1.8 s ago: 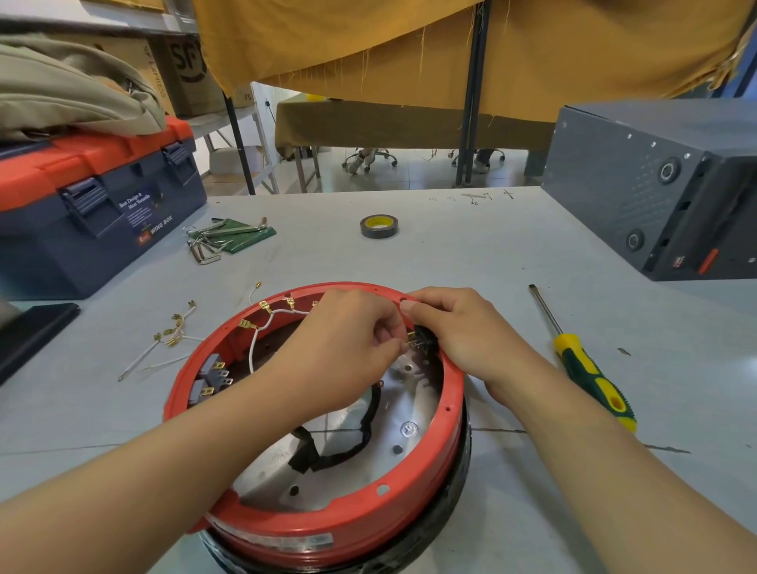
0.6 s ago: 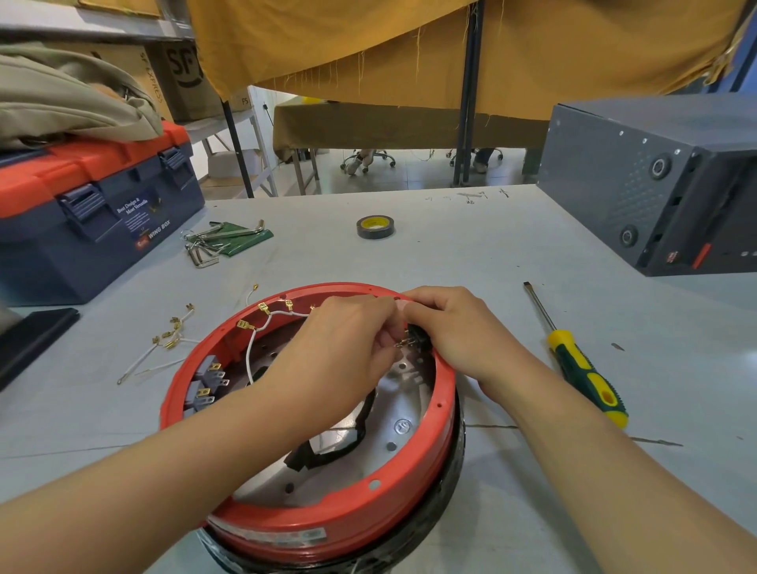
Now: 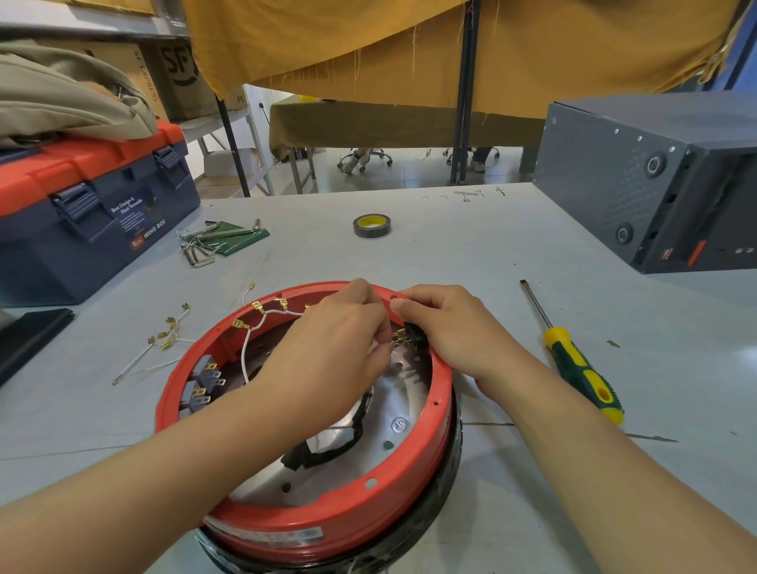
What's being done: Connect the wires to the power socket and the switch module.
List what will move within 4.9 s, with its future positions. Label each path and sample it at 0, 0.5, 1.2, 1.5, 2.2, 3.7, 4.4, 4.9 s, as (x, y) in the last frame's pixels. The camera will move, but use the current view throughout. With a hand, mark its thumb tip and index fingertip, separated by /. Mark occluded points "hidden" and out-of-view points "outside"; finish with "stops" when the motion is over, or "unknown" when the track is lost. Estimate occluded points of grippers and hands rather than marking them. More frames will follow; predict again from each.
round red appliance housing with black base: (317, 424) (316, 424) (316, 425) (320, 428) (352, 415) (353, 406) (351, 407) (332, 400)
white wire with ring terminal: (395, 340) (395, 339) (399, 336) (329, 385) stops
short white wire with brass terminals: (242, 298) (242, 298) (242, 298) (242, 298) (242, 298) (262, 284) (243, 281) (313, 265)
left hand: (388, 332)/(387, 340) (380, 332)/(383, 342) (389, 335)/(388, 345) (374, 303)/(369, 312) (254, 308)/(264, 297) (263, 274)/(267, 279) (278, 234)/(286, 237) (346, 271)/(352, 276)
right hand: (392, 298)/(376, 307) (393, 297)/(375, 310) (390, 298)/(376, 306) (394, 301)/(375, 308) (395, 297)/(371, 295) (388, 291)/(363, 283) (390, 293)/(368, 295) (396, 285)/(379, 297)

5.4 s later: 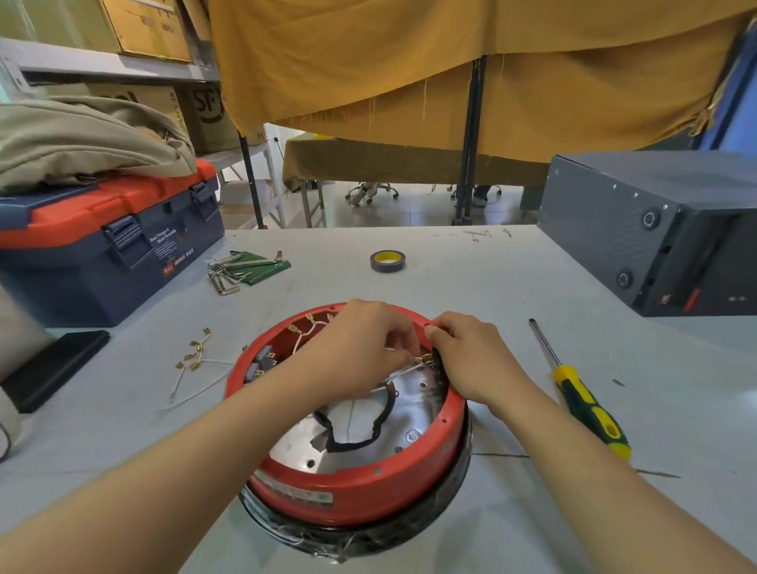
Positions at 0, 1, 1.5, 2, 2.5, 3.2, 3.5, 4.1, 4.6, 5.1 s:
round red appliance housing with black base: (351, 420) (345, 425) (344, 424) (344, 425) (345, 424) (344, 425) (349, 424) (382, 406) (382, 411) (413, 442)
white wire with four brass connectors: (303, 334) (303, 334) (303, 334) (303, 334) (303, 334) (303, 334) (303, 334) (303, 334) (303, 334) (412, 354)
short white wire with brass terminals: (396, 369) (419, 366) (421, 365) (422, 365) (427, 365) (426, 365) (424, 365) (349, 435) stops
left hand: (410, 352)/(418, 355) (416, 358)/(419, 367) (418, 357)/(419, 365) (420, 356)/(422, 360) (422, 355)/(424, 364) (420, 362)/(424, 367) (422, 357)/(422, 349) (332, 370)/(335, 373) (359, 360)/(360, 329) (388, 378)/(408, 323)
right hand: (428, 320)/(420, 338) (429, 320)/(419, 336) (428, 320)/(418, 334) (428, 320)/(420, 336) (428, 320)/(419, 332) (429, 321)/(419, 337) (430, 320)/(417, 311) (475, 336)/(449, 306) (474, 325)/(499, 339) (438, 344)/(424, 340)

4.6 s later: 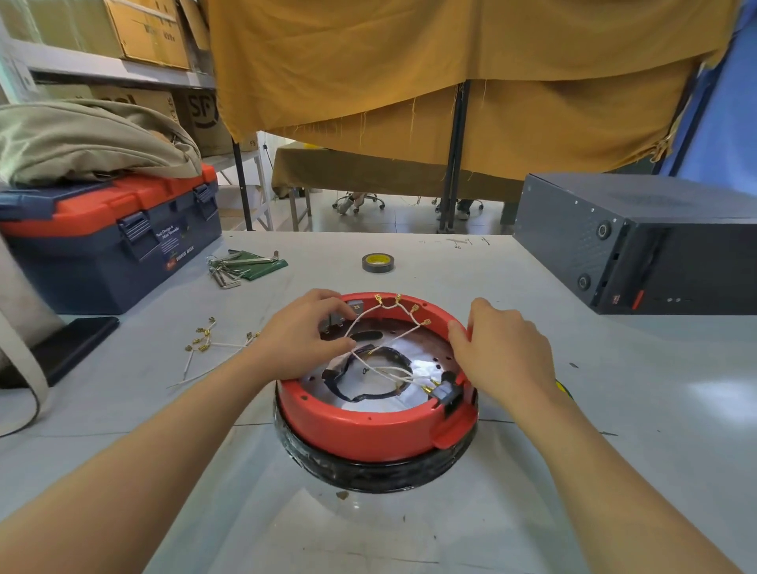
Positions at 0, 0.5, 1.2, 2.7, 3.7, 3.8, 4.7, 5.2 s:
round red appliance housing with black base: (376, 382) (402, 409) (406, 406) (381, 417) (383, 419) (384, 421) (383, 415) (383, 415)
white wire with four brass connectors: (381, 308) (404, 320) (403, 320) (411, 342) (414, 341) (418, 342) (439, 350) (440, 347)
left hand: (356, 340)/(358, 315) (381, 354)/(399, 309) (386, 328)/(390, 318) (383, 343)/(394, 341) (380, 342)/(384, 341) (384, 343)/(386, 342) (429, 341)/(420, 353) (419, 347)/(416, 351)
right hand: (455, 309)/(475, 321) (425, 327)/(412, 325) (412, 328)/(401, 317) (424, 330)/(432, 316) (387, 318)/(382, 318) (393, 314)/(387, 317) (421, 310)/(423, 320) (415, 306)/(426, 320)

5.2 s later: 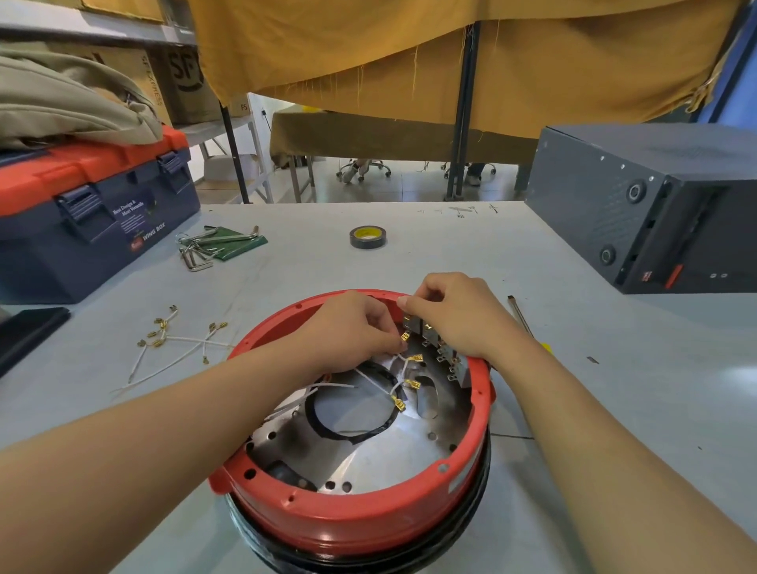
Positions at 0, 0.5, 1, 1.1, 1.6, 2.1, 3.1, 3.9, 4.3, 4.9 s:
left hand: (402, 343)/(398, 348) (404, 338)/(402, 348) (405, 338)/(406, 343) (405, 338)/(406, 344) (405, 341)/(406, 342) (409, 336)/(409, 341) (400, 331)/(403, 334) (427, 353)/(423, 358) (422, 345)/(417, 355) (417, 343)/(414, 356)
right hand: (398, 293)/(412, 308) (398, 293)/(411, 309) (398, 292)/(410, 308) (398, 291)/(410, 307) (396, 292)/(406, 306) (396, 292)/(411, 308) (396, 294)/(410, 307) (413, 303)/(417, 304) stops

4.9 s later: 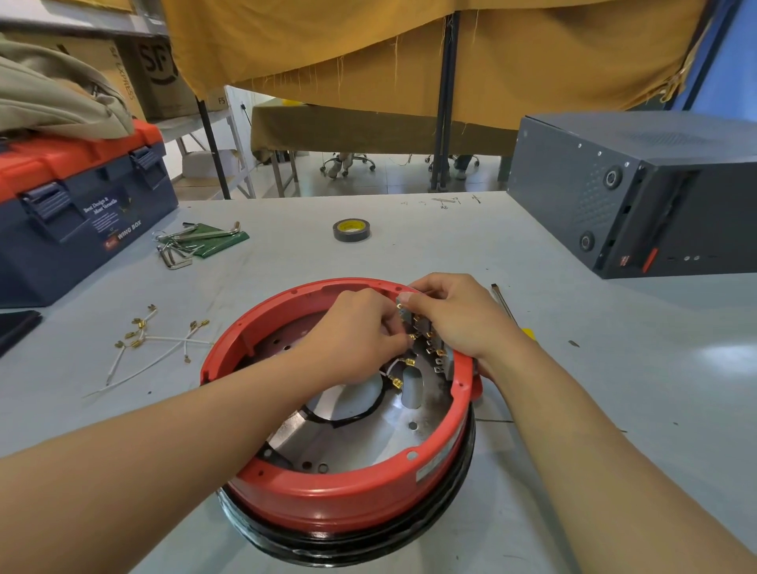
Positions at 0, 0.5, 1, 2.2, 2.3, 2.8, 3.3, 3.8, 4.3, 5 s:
round red appliance housing with black base: (338, 414) (340, 414) (338, 414) (343, 415) (343, 415) (343, 415) (346, 399) stops
white wire with four brass connectors: (399, 360) (403, 361) (403, 352) (411, 352) (416, 353) (415, 351) (417, 355) (422, 358) stops
left hand: (402, 333)/(399, 346) (410, 331)/(404, 348) (390, 328)/(410, 336) (400, 332)/(404, 340) (403, 331)/(407, 339) (402, 330)/(409, 339) (411, 340)/(422, 346) (424, 357)/(424, 355) (418, 349)/(418, 353) (420, 347)/(419, 354)
right hand: (399, 289)/(397, 294) (401, 290)/(398, 294) (399, 289)/(397, 294) (401, 289)/(423, 303) (402, 287)/(422, 302) (402, 287)/(420, 302) (409, 284)/(425, 296) (415, 296)/(423, 290) stops

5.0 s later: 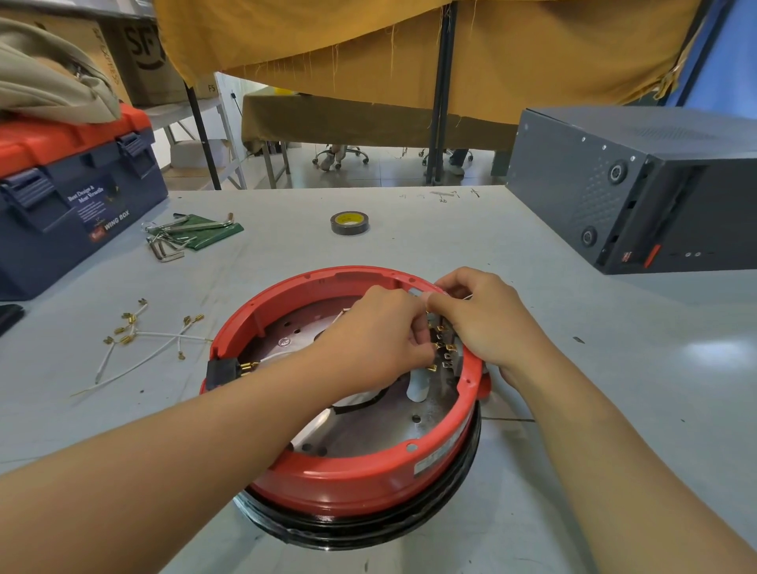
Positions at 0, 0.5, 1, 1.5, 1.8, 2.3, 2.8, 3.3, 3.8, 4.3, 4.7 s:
left hand: (427, 344)/(425, 351) (404, 335)/(429, 346) (416, 335)/(428, 340) (415, 335)/(422, 343) (422, 335)/(423, 341) (416, 334)/(428, 341) (417, 333)/(428, 340) (414, 334)/(431, 343) (430, 355)/(433, 358) (429, 358)/(428, 362) (424, 357)/(421, 359)
right hand: (421, 290)/(426, 286) (420, 288)/(426, 288) (418, 287)/(425, 288) (417, 285)/(426, 287) (418, 284)/(426, 289) (427, 288)/(451, 304) (424, 288)/(450, 305) (425, 294)/(446, 301) (417, 293)/(430, 298) stops

